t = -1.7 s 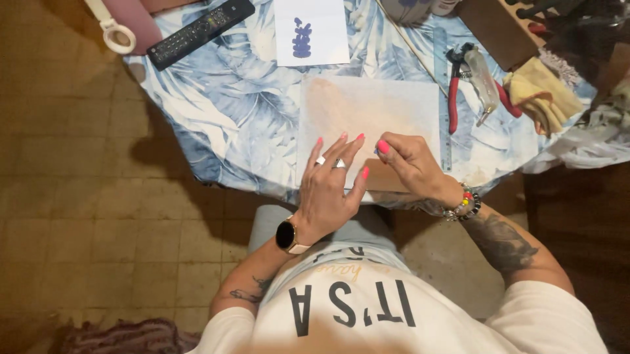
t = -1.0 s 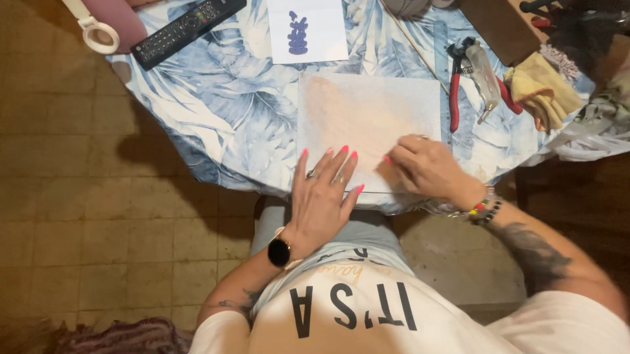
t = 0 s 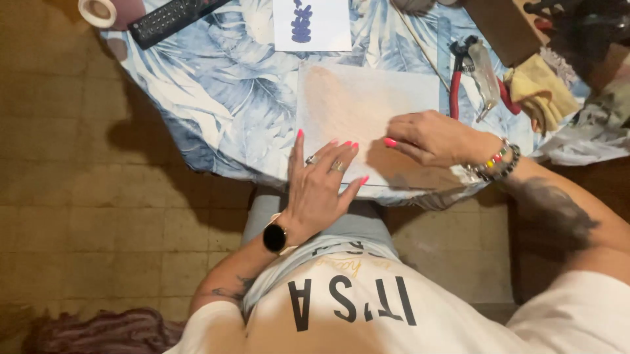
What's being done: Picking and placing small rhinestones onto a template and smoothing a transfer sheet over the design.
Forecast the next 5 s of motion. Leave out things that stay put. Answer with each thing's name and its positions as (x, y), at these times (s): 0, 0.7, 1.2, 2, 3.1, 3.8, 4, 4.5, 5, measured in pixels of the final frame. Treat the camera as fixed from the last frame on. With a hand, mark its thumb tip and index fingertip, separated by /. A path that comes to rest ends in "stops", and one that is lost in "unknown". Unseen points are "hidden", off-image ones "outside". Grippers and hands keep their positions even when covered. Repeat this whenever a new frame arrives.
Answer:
left hand: (364, 181)/(357, 151) (368, 172)/(367, 161) (370, 180)/(364, 156) (364, 207)/(358, 158) (361, 210)/(360, 158) (371, 158)/(376, 130) (373, 157)/(379, 136) (372, 155)/(376, 139) (362, 185)/(351, 151)
right hand: (393, 146)/(400, 142) (366, 146)/(375, 153) (384, 151)/(380, 147) (393, 160)/(392, 157) (321, 108)/(328, 106) (384, 142)/(385, 153) (382, 139)/(381, 153) (379, 138)/(383, 157) (395, 155)/(401, 155)

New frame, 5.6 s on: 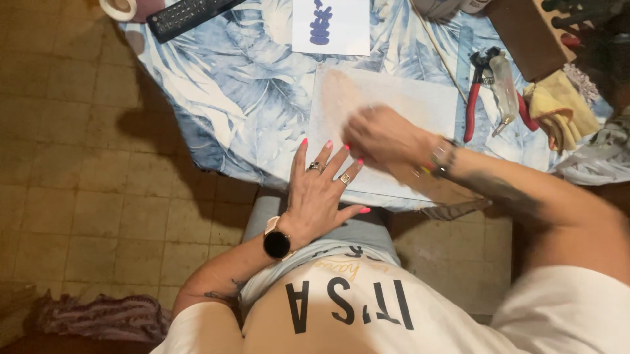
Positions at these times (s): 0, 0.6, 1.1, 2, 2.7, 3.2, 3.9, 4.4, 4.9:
left hand: (365, 209)/(361, 163) (379, 171)/(386, 145) (372, 168)/(380, 154) (363, 212)/(361, 172) (361, 216)/(361, 169) (362, 215)/(362, 170) (368, 166)/(371, 154) (370, 202)/(361, 168) (370, 213)/(361, 175)
right hand: (356, 145)/(357, 138) (386, 157)/(385, 166) (383, 156)/(389, 175) (330, 103)/(338, 104) (346, 129)/(352, 127) (433, 171)/(441, 166) (376, 152)/(380, 166) (408, 170)/(413, 167) (326, 117)/(333, 118)

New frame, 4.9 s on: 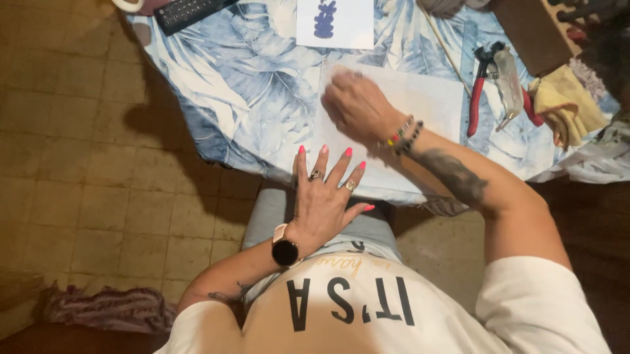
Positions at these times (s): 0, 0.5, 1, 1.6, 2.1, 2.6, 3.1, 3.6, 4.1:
left hand: (372, 205)/(363, 167) (372, 198)/(365, 162) (373, 167)/(380, 150) (377, 177)/(373, 151) (369, 203)/(362, 163) (370, 203)/(365, 161) (374, 169)/(384, 147) (379, 167)/(379, 149) (368, 197)/(360, 162)
right hand: (328, 110)/(335, 110) (441, 149)/(440, 145) (378, 155)/(382, 169) (388, 161)/(391, 161) (345, 123)/(350, 123) (428, 166)/(431, 165) (384, 157)/(387, 169) (382, 154)/(386, 169) (388, 164)/(390, 161)

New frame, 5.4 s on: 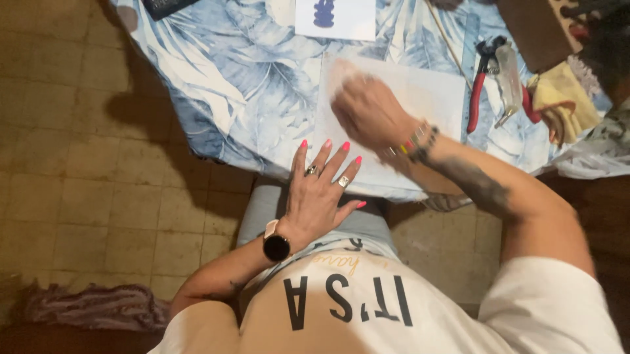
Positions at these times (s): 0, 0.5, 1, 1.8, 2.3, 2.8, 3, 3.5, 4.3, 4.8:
small blue tile piece: hidden hidden hidden hidden (400, 155) (390, 151) (391, 151) (389, 160) (387, 167) (386, 166)
left hand: (364, 200)/(360, 161) (366, 201)/(362, 161) (366, 202)/(364, 162) (361, 203)/(361, 160) (392, 180)/(390, 138) (387, 165)/(395, 140) (389, 163)/(397, 140) (390, 165)/(397, 149) (386, 174)/(391, 159) (382, 175)/(386, 159)
right hand: (340, 112)/(347, 112) (429, 151)/(431, 162) (419, 156)/(424, 167) (354, 125)/(362, 120) (407, 156)/(403, 164) (395, 148)/(383, 166) (399, 147)/(383, 169) (394, 151)/(377, 167) (397, 160)/(383, 181) (393, 161)/(385, 182)

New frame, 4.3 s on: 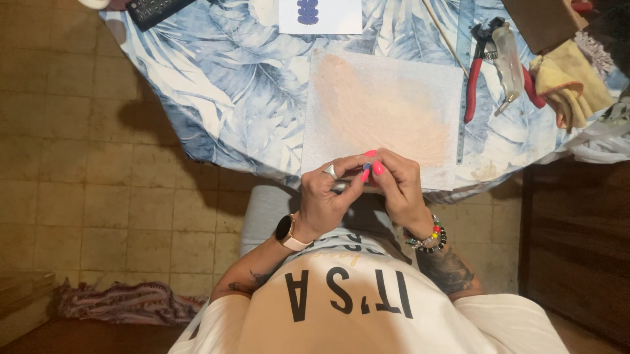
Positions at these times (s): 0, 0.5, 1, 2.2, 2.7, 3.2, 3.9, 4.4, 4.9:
left hand: (366, 175)/(370, 159) (363, 176)/(366, 159) (362, 188)/(355, 159) (357, 172)/(367, 147) (359, 168)/(372, 151) (358, 167)/(369, 150) (360, 174)/(370, 152) (354, 178)/(366, 152) (355, 179)/(369, 155)
right hand: (376, 160)/(365, 181) (371, 161)/(367, 182) (407, 160)/(408, 161) (376, 163)/(370, 174) (375, 161)/(368, 175) (375, 162)/(367, 177) (377, 158)/(374, 167) (382, 148)/(382, 143) (366, 171)/(377, 154)

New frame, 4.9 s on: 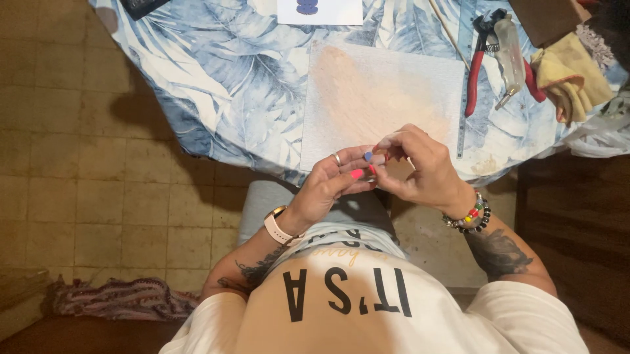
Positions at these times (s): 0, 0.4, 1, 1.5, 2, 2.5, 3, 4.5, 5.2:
small blue tile piece: (368, 155) (367, 151) (371, 158) (366, 158) (358, 159) hidden hidden (355, 145) (348, 152)
left hand: (358, 172)/(372, 148) (363, 158)/(376, 140) (363, 165)/(375, 146) (359, 164)/(368, 151) (351, 165)/(356, 153) (343, 181)/(341, 160) (346, 186)/(343, 159) (353, 163)/(356, 120) (346, 161)/(350, 137)
right hand: (369, 164)/(381, 147) (373, 151)/(373, 167) (376, 153)/(368, 174) (371, 157)/(365, 175) (363, 158)/(358, 176) (328, 101)/(339, 97) (375, 159)/(372, 149) (359, 142)/(359, 156) (348, 148)/(350, 167)

